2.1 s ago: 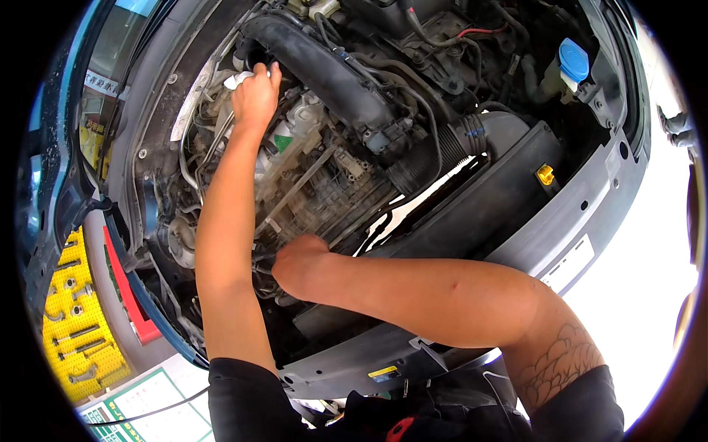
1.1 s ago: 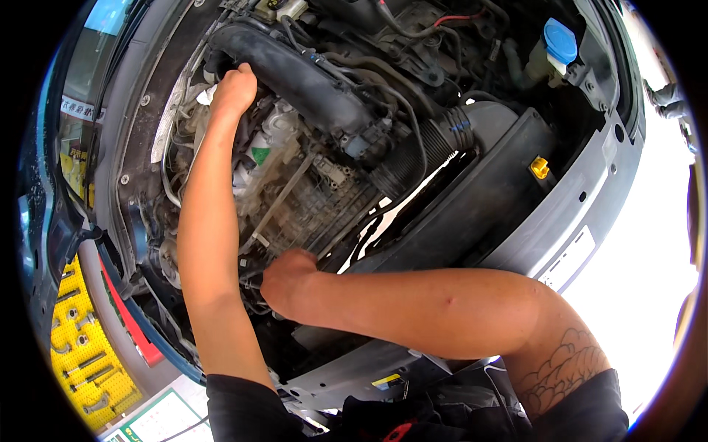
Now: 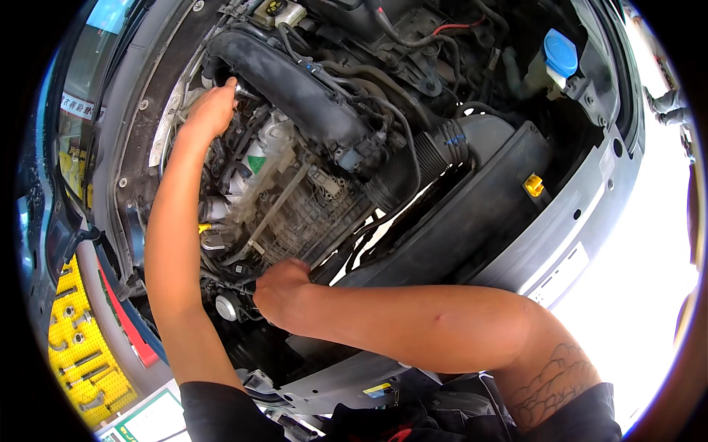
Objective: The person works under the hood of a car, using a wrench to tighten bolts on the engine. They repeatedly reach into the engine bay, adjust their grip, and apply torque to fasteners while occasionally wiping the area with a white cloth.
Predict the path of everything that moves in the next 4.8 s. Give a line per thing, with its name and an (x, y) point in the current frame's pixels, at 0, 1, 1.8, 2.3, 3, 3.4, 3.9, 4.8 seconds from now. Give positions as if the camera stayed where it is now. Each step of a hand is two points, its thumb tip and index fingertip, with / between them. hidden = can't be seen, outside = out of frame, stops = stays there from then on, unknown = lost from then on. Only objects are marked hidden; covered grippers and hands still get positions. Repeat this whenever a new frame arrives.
chrome ratchet wrench with black grip: (237, 91) (231, 95) (230, 132) (233, 130) (227, 106) (226, 107) (232, 101) (230, 100)
left hand: (230, 102)/(226, 83) (222, 104)/(224, 91) (238, 114)/(235, 114) (238, 112)/(234, 112) (223, 100)/(224, 90) (231, 100)/(226, 94) (230, 102)/(224, 96) (235, 98)/(226, 94)

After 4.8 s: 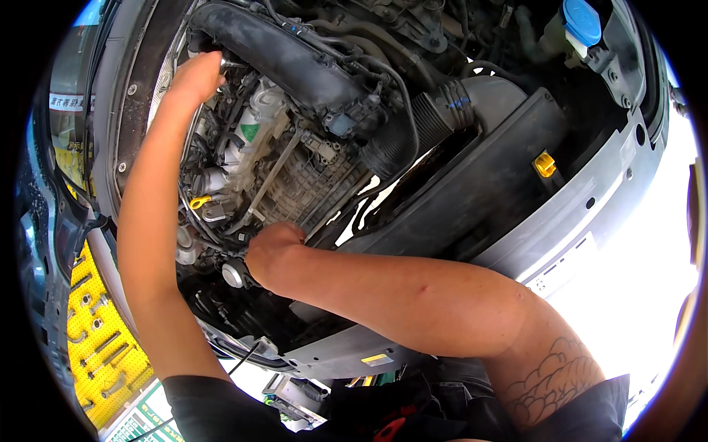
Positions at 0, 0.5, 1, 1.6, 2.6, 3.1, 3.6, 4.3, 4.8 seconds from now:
chrome ratchet wrench with black grip: (221, 69) (226, 62) (224, 64) (225, 93) (221, 99) (224, 93) (223, 96) (222, 72) (228, 63)
left hand: (226, 66)/(217, 62) (225, 67)/(217, 64) (222, 65)/(216, 63) (236, 74)/(229, 78) (233, 75)/(224, 81) (233, 72)/(226, 76) (233, 72)/(226, 77) (223, 72)/(217, 63) (217, 69)/(219, 52)

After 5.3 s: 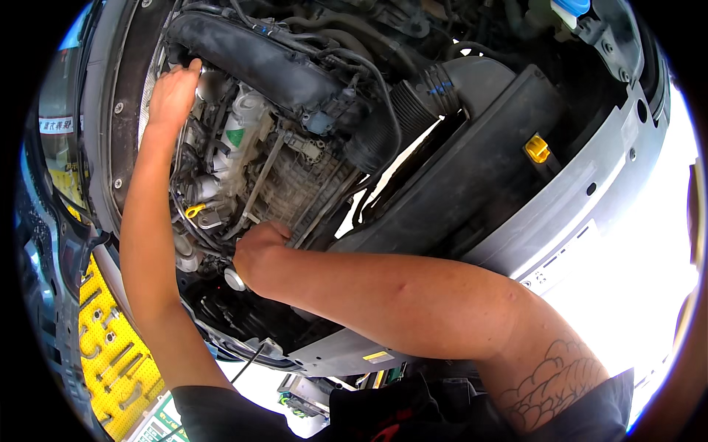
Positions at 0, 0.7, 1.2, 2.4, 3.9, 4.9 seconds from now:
chrome ratchet wrench with black grip: (204, 75) (203, 76) (222, 74) (207, 73) stops
left hand: (199, 82)/(193, 71) (202, 84)/(197, 77) (209, 86)/(204, 73) (215, 71)/(211, 80) (207, 79)/(203, 75) (208, 82)/(200, 76)
right hand: (273, 275)/(266, 265) (271, 274)/(265, 265) (276, 276)/(269, 266) (276, 274)/(269, 262) (281, 279)/(278, 275) (278, 277)/(277, 274)

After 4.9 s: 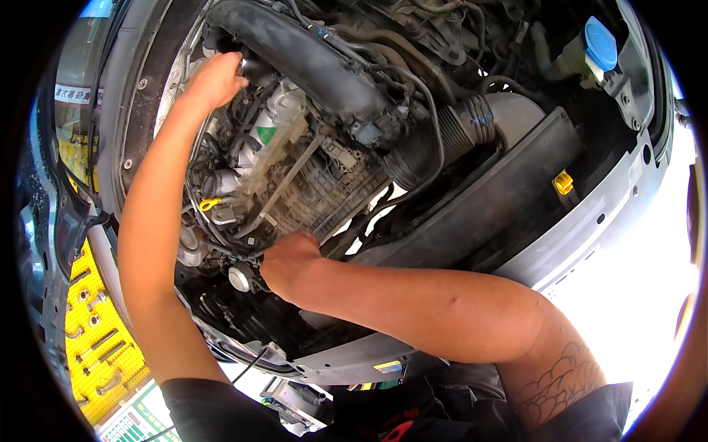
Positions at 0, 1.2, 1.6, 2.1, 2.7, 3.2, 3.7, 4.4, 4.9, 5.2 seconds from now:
chrome ratchet wrench with black grip: (242, 69) (246, 62) (239, 60) stops
left hand: (244, 74)/(236, 67) (248, 67)/(234, 68) (245, 52)/(240, 63) (248, 60)/(237, 67) (247, 52)/(241, 67) stops
right hand: (295, 281)/(293, 278) (295, 276)/(292, 273) (298, 278)/(289, 268) (289, 277)/(289, 276) (285, 274)/(286, 274) (284, 275)/(287, 274) (303, 277)/(294, 269) (304, 273)/(300, 266) (303, 264)/(301, 263) (303, 263)/(302, 261)

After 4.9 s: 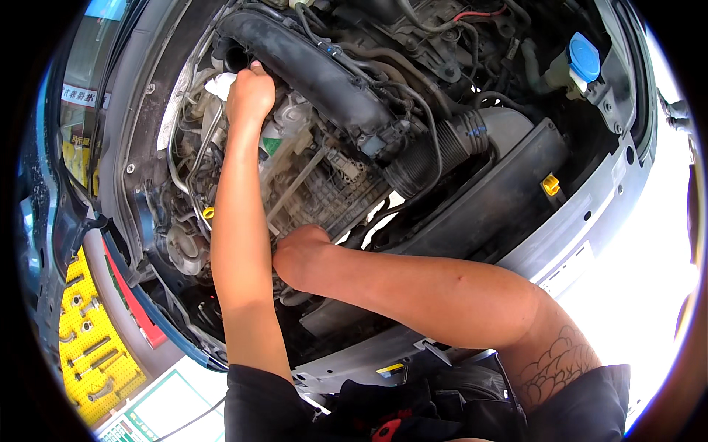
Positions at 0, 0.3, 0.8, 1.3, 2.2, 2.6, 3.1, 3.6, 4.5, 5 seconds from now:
chrome ratchet wrench with black grip: (250, 66) (251, 67) (251, 66) (253, 63) (252, 67) (216, 85) (226, 109) (239, 97) (243, 95) (236, 100)
left hand: (255, 62)/(254, 78) (257, 64)/(253, 76) (256, 68)/(250, 74) (259, 60)/(255, 77) (260, 66)/(252, 75) (225, 73)/(223, 76) (239, 106)/(231, 113) (244, 94)/(238, 109) (244, 93)/(243, 110) (242, 94)/(237, 114)
right hand: (306, 270)/(303, 270) (306, 269)/(304, 268) (310, 274)/(306, 270) (316, 271)/(305, 264) (311, 272)/(305, 266) (313, 262)/(307, 255) (316, 267)/(310, 261) (306, 269)/(311, 262) (311, 273)/(305, 265) (316, 281)/(313, 276)

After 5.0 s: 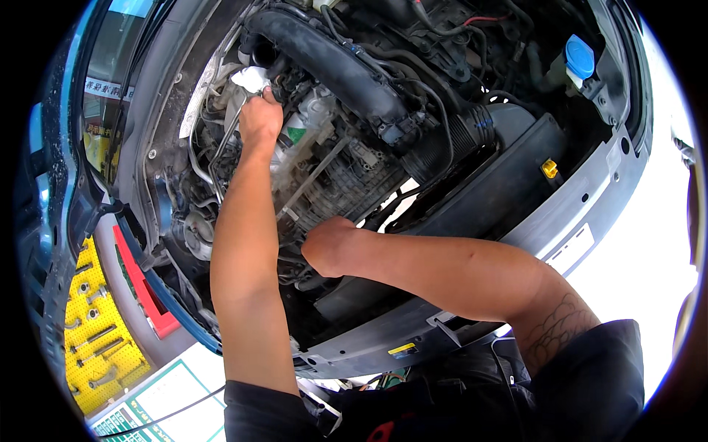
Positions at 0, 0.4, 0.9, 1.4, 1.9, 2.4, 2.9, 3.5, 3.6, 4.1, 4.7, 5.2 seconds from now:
chrome ratchet wrench with black grip: (261, 94) (259, 97) (229, 120) (241, 130) (245, 120) (241, 125) (241, 128) (225, 150) stops
left hand: (268, 88)/(261, 108) (268, 92)/(257, 104) (237, 111)/(231, 120) (247, 123)/(238, 135) (249, 114)/(243, 133) (247, 118)/(238, 133) (247, 118)/(238, 132) (233, 144)/(225, 160) (233, 144)/(224, 156) (233, 143)/(226, 157) (232, 144)/(225, 159) (227, 145)/(224, 158)

